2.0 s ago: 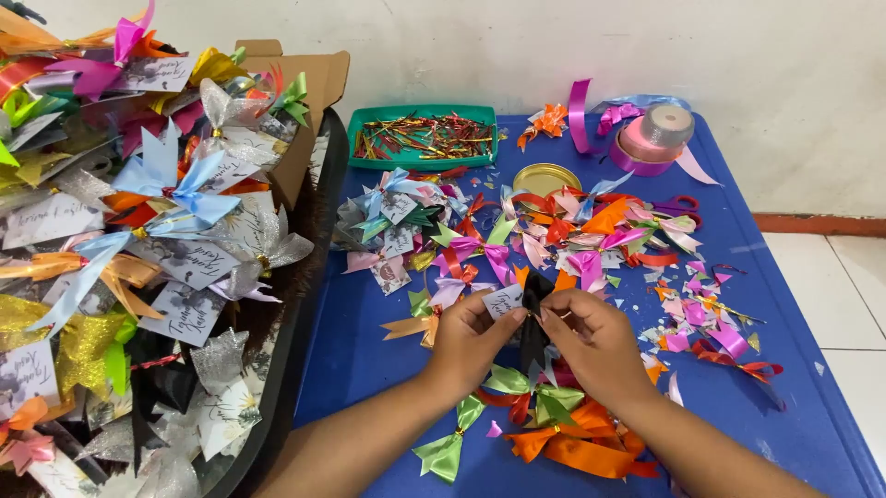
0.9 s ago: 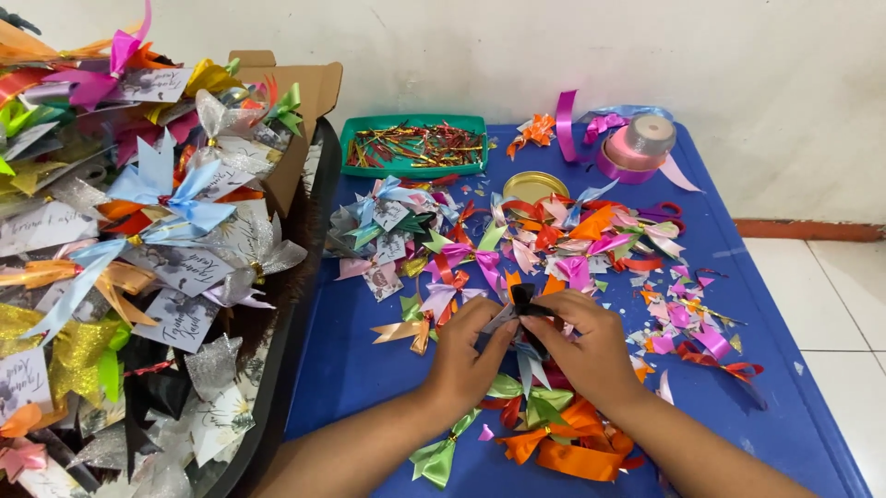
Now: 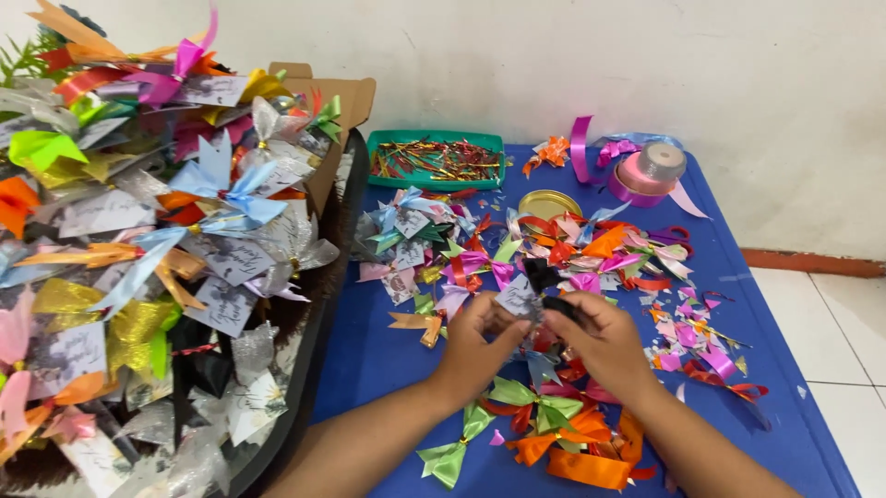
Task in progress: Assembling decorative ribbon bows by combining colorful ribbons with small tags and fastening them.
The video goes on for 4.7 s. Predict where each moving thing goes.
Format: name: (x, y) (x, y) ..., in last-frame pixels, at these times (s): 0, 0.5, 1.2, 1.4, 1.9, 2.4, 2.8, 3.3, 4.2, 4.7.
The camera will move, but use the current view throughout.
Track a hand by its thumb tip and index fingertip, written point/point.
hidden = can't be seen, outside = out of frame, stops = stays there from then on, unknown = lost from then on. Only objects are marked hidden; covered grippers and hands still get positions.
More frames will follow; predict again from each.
black ribbon bow with tag: (540, 292) (543, 252) (413, 184) (429, 171) (517, 321) (521, 317) (524, 320) (541, 334) (546, 327) (545, 324)
left hand: (529, 325)/(519, 315) (542, 378)/(542, 372) (535, 387)/(538, 383) (537, 366)/(540, 364) (493, 279)/(535, 307) (526, 318)/(529, 313) (528, 321)/(534, 306) (536, 338)/(545, 323) (539, 332)/(540, 327) (541, 332)/(542, 337)
right hand: (551, 316)/(548, 310) (564, 282)/(565, 259) (440, 205)/(434, 173) (464, 189)/(452, 166) (568, 326)/(558, 324) (565, 329)/(550, 332) (551, 339)/(564, 324) (560, 331)/(554, 325) (557, 331)/(553, 322) (556, 337)/(547, 328)

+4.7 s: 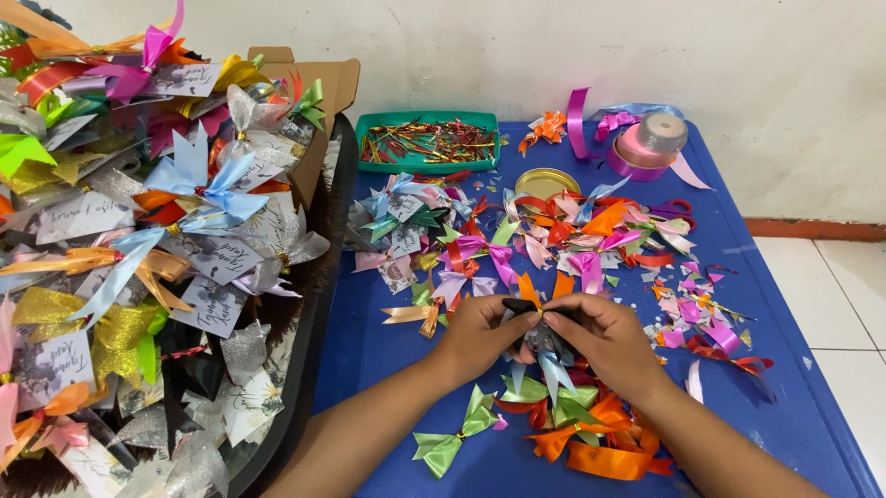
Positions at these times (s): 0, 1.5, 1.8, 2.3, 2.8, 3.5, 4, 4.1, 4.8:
black ribbon bow with tag: (539, 311) (547, 313) (532, 291) (533, 208) (429, 173) stops
wide orange ribbon strip: (606, 461) (606, 461) (606, 461) (606, 461) (606, 461) (606, 461) (560, 390) (561, 380) (542, 381)
bunch of colorful ribbon bows: (558, 403) (558, 403) (558, 403) (558, 403) (558, 403) (555, 406) (540, 338) (542, 331) (517, 330)
left hand: (537, 317)/(539, 323) (533, 317)/(525, 339) (520, 293)/(520, 313) (518, 301)/(517, 293) (512, 305)/(519, 301) (534, 353)/(540, 328) (538, 348)/(542, 310) (539, 346)/(542, 310) (523, 334)/(521, 305)
right hand: (553, 322)/(544, 313) (552, 317)/(546, 310) (551, 320)/(550, 315) (546, 231)/(545, 233) (446, 178)/(454, 189) (617, 496)/(639, 381) (576, 399)/(564, 310) (566, 392)/(566, 294) (507, 392)/(507, 312)

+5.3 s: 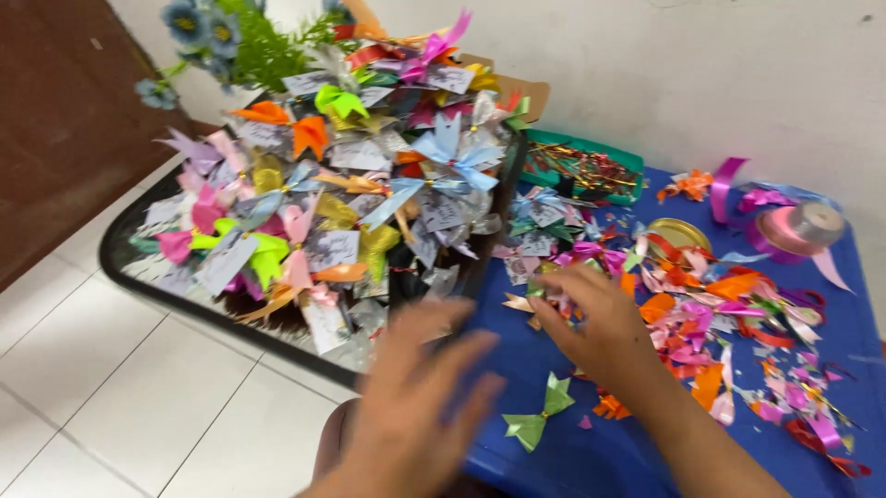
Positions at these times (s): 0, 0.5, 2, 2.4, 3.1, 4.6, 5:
light green ribbon bow: (541, 414) (541, 414) (541, 414) (541, 414) (539, 366) (618, 340) (622, 352)
light blue ribbon bow with tag: (453, 162) (461, 160) (505, 311) (491, 304) (439, 130) (359, 176) (359, 176)
wide orange ribbon strip: (707, 385) (707, 385) (707, 385) (707, 385) hidden (650, 398) (662, 406)
bunch of colorful ribbon bows: (664, 325) (664, 325) (664, 325) (664, 325) (664, 325) (686, 342) (698, 354)
left hand: (496, 384)/(489, 340) (366, 293)/(325, 239) (411, 218)/(408, 175) (536, 428)/(535, 400) (529, 383)/(530, 363) (618, 326)/(629, 313) (637, 343)/(644, 326)
right hand: (536, 306)/(535, 281) (435, 207)/(425, 168) (549, 245)/(554, 236) (501, 337)/(500, 297) (487, 155)/(478, 134) (628, 407)/(615, 380) (739, 453)/(781, 379)

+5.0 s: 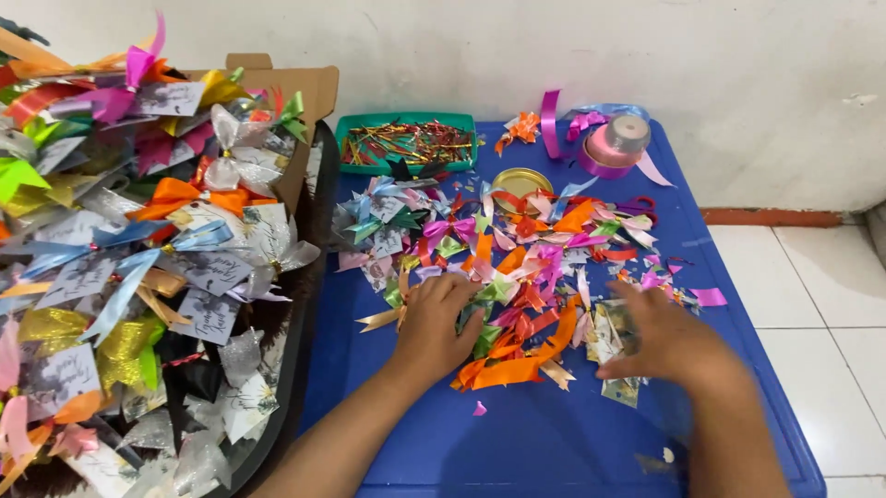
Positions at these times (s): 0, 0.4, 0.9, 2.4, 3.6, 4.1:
light green ribbon bow: (483, 315) (477, 312) (475, 313) (478, 307) (484, 297) (515, 299)
stack of floral paper tags: (616, 339) (608, 321) (642, 282) (654, 290) (613, 299) (613, 299)
bunch of colorful ribbon bows: (519, 311) (498, 325) stops
left hand: (480, 311)/(483, 291) (475, 311)/(481, 287) (475, 312)/(476, 288) (472, 321)/(480, 293) (478, 306)/(482, 293) (504, 342)/(510, 292)
right hand: (598, 370)/(616, 288) (601, 344)/(606, 297) (629, 302)/(641, 253) (678, 275)/(675, 247) (496, 318)/(493, 316) (520, 306)/(509, 311)

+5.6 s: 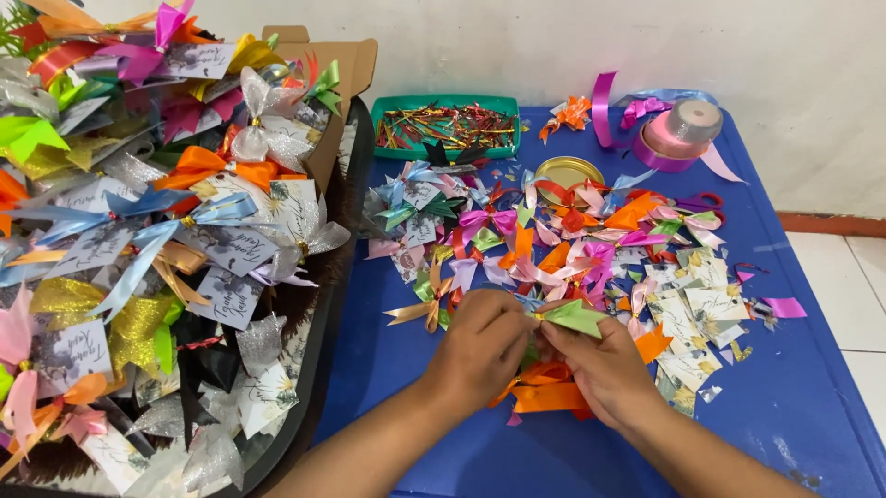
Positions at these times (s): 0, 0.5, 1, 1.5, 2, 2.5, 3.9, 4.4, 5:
light green ribbon bow: (544, 317) (540, 319) (539, 310) (538, 308) (535, 312) (553, 324) (575, 343) (526, 305) (530, 305)
small floral paper tag: hidden hidden hidden hidden hidden hidden hidden (718, 303) (706, 284)
left hand: (529, 328)/(531, 329) (528, 338)/(534, 313) (524, 319)/(526, 286) (527, 327)/(530, 309) (526, 318)/(532, 312) (539, 329)/(552, 322) (561, 349)/(560, 341) (527, 315)/(526, 298) (530, 317)/(530, 302)
right hand: (552, 331)/(543, 313) (545, 329)/(532, 328) (555, 327)/(543, 317) (560, 318)/(546, 321) (577, 303)/(578, 284) (568, 315)/(558, 313) (642, 283)/(646, 282) (725, 316)/(739, 276) (726, 298)/(732, 293)

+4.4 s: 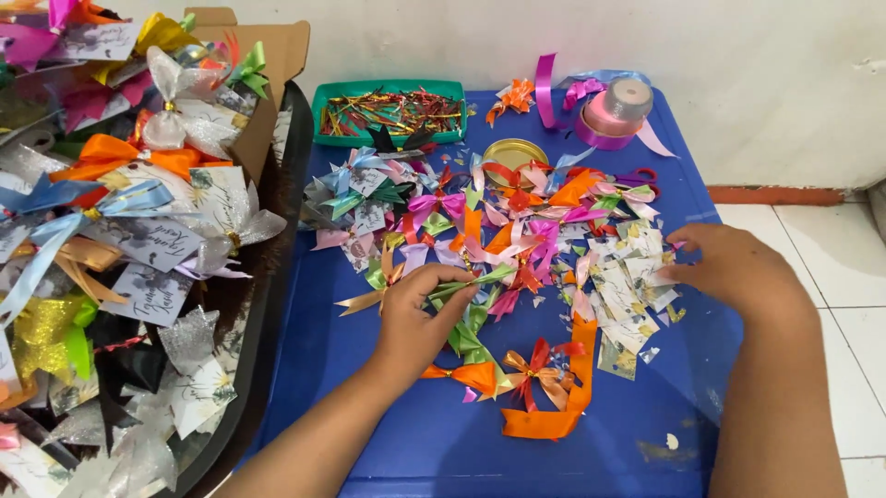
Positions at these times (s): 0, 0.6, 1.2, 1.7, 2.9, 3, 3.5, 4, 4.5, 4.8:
light green ribbon bow: (471, 284) (474, 284) (493, 300) (499, 309) (500, 311) (500, 312) (487, 297) (501, 316) (506, 316) (493, 314)
small floral paper tag: (659, 271) (648, 254) (520, 262) (508, 277) (496, 284) (496, 286) (489, 319) (497, 334) (502, 335) (508, 340)
left hand: (471, 294)/(470, 277) (475, 296)/(474, 280) (486, 304)/(492, 297) (492, 313)/(498, 303) (498, 312)/(499, 306) (498, 312)/(499, 308) (490, 302)/(488, 280) (498, 319)/(501, 309) (495, 318)/(503, 314) (492, 321)/(496, 314)
right hand: (666, 283)/(677, 244) (666, 266)/(671, 261) (527, 266)/(537, 242) (528, 267)/(509, 264) (520, 285)/(501, 286) (519, 285)/(500, 285) (522, 304)/(495, 299) (537, 268)/(504, 308) (511, 303)/(508, 309) (503, 301)/(500, 304)

